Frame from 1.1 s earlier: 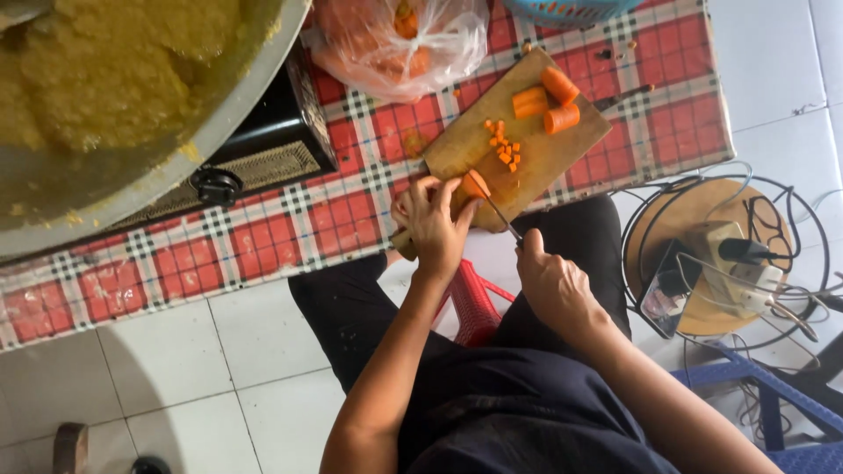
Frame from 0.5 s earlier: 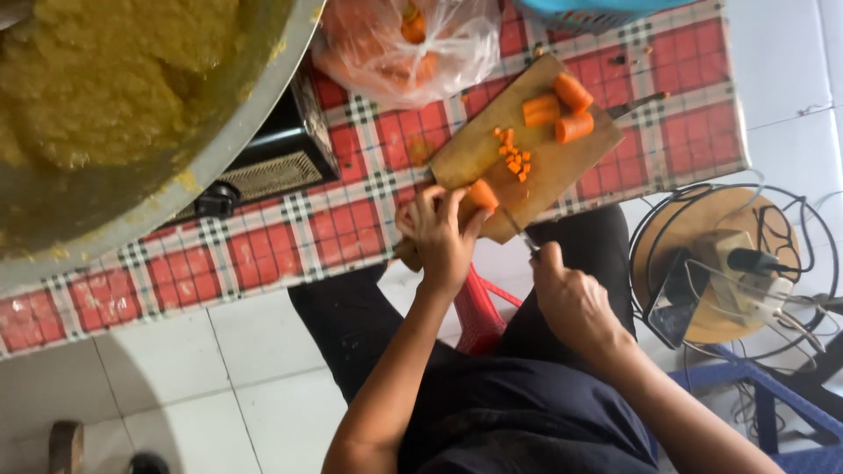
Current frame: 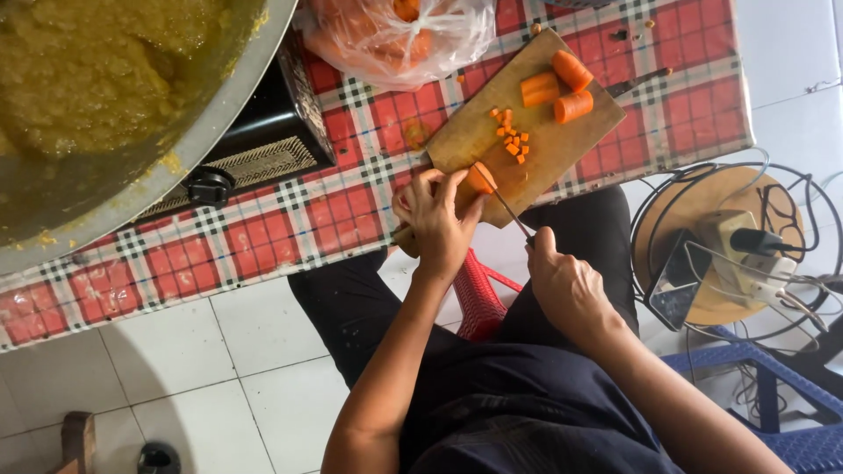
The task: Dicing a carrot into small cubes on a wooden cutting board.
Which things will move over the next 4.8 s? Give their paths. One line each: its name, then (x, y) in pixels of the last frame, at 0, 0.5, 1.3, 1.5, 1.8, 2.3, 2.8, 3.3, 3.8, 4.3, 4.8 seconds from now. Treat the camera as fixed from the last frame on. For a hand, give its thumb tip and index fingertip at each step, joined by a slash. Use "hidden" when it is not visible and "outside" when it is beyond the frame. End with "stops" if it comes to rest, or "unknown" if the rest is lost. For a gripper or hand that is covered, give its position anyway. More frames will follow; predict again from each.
black-handled kitchen knife: (516, 220) (515, 217) (512, 226) (512, 227) (509, 221) (510, 220) (515, 200) (535, 230) (522, 203) (513, 204) (513, 205)
left hand: (493, 195)/(466, 172) (492, 198)/(470, 172) (488, 195)/(464, 178) (489, 194)/(463, 178) (487, 193)/(460, 175) (486, 192)/(465, 180) (476, 190)/(465, 179) (466, 176)/(456, 165) (453, 201)/(451, 180) (464, 197)/(463, 178) (471, 197)/(467, 178)
right hand: (529, 253)/(544, 261) (532, 247)/(545, 253) (525, 257)/(540, 261) (522, 255)/(536, 260) (521, 250)/(535, 255) (521, 249)/(536, 253) (530, 242)/(542, 241) (548, 272)/(561, 271) (539, 239)/(551, 240) (533, 243)/(545, 244) (526, 239)/(539, 244)

